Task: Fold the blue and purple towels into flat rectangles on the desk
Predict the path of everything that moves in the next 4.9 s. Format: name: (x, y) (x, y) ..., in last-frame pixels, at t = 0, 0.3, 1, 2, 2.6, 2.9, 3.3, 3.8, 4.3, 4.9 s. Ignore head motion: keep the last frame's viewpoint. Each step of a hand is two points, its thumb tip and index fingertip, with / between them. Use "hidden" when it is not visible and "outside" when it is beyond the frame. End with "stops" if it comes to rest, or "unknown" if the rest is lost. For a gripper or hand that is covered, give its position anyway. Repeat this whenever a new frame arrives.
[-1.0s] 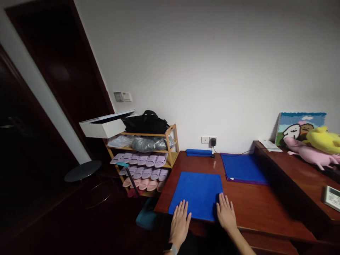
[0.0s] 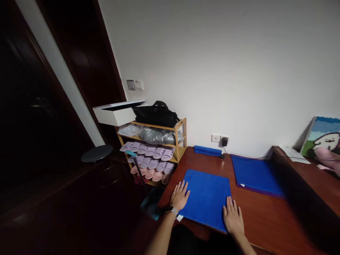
left hand: (190, 191)/(188, 182) (190, 191)/(187, 182) (221, 191)/(222, 183) (193, 179)/(190, 172) (210, 179)/(208, 172) (193, 175)/(190, 169) stops
right hand: (224, 208)/(228, 199) (224, 197)/(227, 189) (223, 193)/(225, 186) (222, 183)/(225, 177) stops

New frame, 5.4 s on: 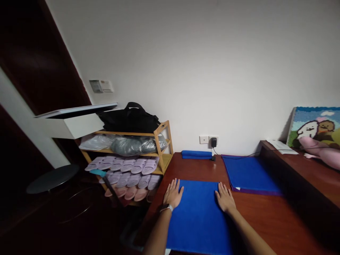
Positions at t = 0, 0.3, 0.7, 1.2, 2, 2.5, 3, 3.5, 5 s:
left hand: (183, 187)/(179, 180) (183, 186)/(179, 179) (220, 195)/(218, 186) (184, 189)/(181, 181) (205, 194)/(205, 185) (183, 204)/(179, 194) (180, 205)/(175, 194) (190, 203)/(185, 192) (182, 215)/(177, 202)
right hand: (216, 192)/(219, 184) (216, 192)/(219, 184) (218, 196)/(217, 186) (218, 193)/(220, 185) (218, 200)/(220, 191) (218, 201)/(220, 191) (219, 216)/(222, 203) (221, 217)/(223, 204) (223, 233)/(225, 216)

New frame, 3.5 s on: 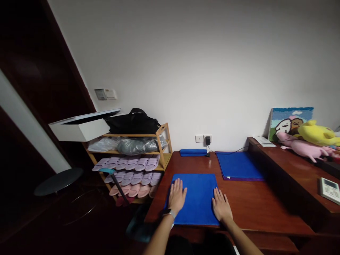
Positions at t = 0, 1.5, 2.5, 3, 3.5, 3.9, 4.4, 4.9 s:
folded blue towel: (194, 197) (194, 197) (194, 197) (194, 197) (194, 197) (194, 197) (194, 197) (188, 203)
stack of blue and purple towels: (238, 166) (238, 166) (238, 166) (238, 165) (241, 174) (250, 193) (263, 207) (263, 207)
left hand: (188, 189)/(184, 182) (182, 199)/(178, 190) (171, 203)/(169, 194) (167, 199)/(165, 192) (167, 198)/(165, 192) (167, 202)/(168, 195) (166, 224)/(169, 209) (153, 226)/(161, 223)
right hand: (213, 198)/(215, 189) (215, 209)/(217, 198) (211, 205)/(212, 195) (227, 178)/(226, 173) (229, 191)/(229, 183) (231, 215)/(231, 202) (215, 222)/(212, 206) (220, 232)/(210, 225)

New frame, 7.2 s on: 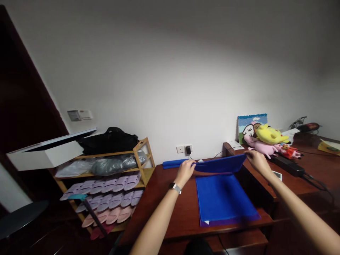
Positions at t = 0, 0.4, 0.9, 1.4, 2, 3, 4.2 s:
folded blue towel: (220, 166) (222, 194) (222, 196) (222, 196) (221, 188) (218, 172) (218, 172)
stack of blue and purple towels: (224, 200) (224, 200) (224, 200) (225, 219) (221, 204) (220, 185) (220, 185)
long blue towel: (174, 164) (174, 164) (174, 164) (174, 164) (174, 164) (174, 164) (166, 212)
left hand: (194, 164)/(197, 164) (200, 212)/(204, 214) (201, 220)/(205, 219) (196, 225)/(200, 218) (156, 205)/(156, 198) (156, 207)/(157, 198) (157, 213)/(161, 211)
right hand: (247, 155)/(243, 154) (253, 205)/(247, 202) (255, 213)/(251, 211) (236, 208)/(233, 203) (210, 190)/(212, 183) (198, 170)/(197, 168) (180, 221)/(182, 209)

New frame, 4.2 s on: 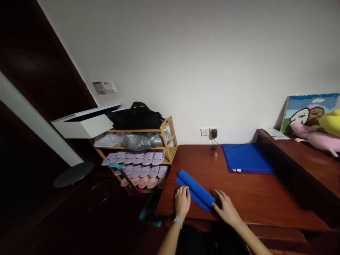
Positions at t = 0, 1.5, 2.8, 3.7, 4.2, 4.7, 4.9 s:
long blue towel: (195, 190) (211, 211) (212, 209) (220, 224) (225, 245) (245, 241) (238, 201)
left hand: (188, 190)/(190, 188) (221, 230)/(210, 213) (228, 229)/(221, 221) (196, 214)/(188, 204) (128, 211)/(126, 204) (155, 196)/(152, 191) (167, 161)/(165, 161)
right hand: (214, 203)/(213, 191) (227, 238)/(221, 232) (227, 223)/(230, 224) (256, 208)/(250, 202) (336, 207)/(321, 194) outside/(334, 208) (319, 175)/(308, 171)

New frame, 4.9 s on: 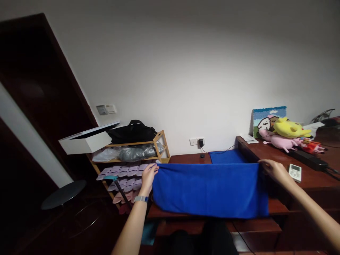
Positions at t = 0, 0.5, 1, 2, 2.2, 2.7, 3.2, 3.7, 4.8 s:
long blue towel: (210, 190) (200, 184) (203, 198) (206, 196) (208, 196) (204, 201) stops
left hand: (157, 164)/(156, 165) (154, 193)/(153, 194) unknown
right hand: (263, 165)/(259, 163) (258, 191)/(254, 189) (254, 215)/(251, 215) (235, 174)/(234, 176) (236, 170)/(236, 172) (232, 182)/(232, 177) (233, 181)/(234, 176) stops

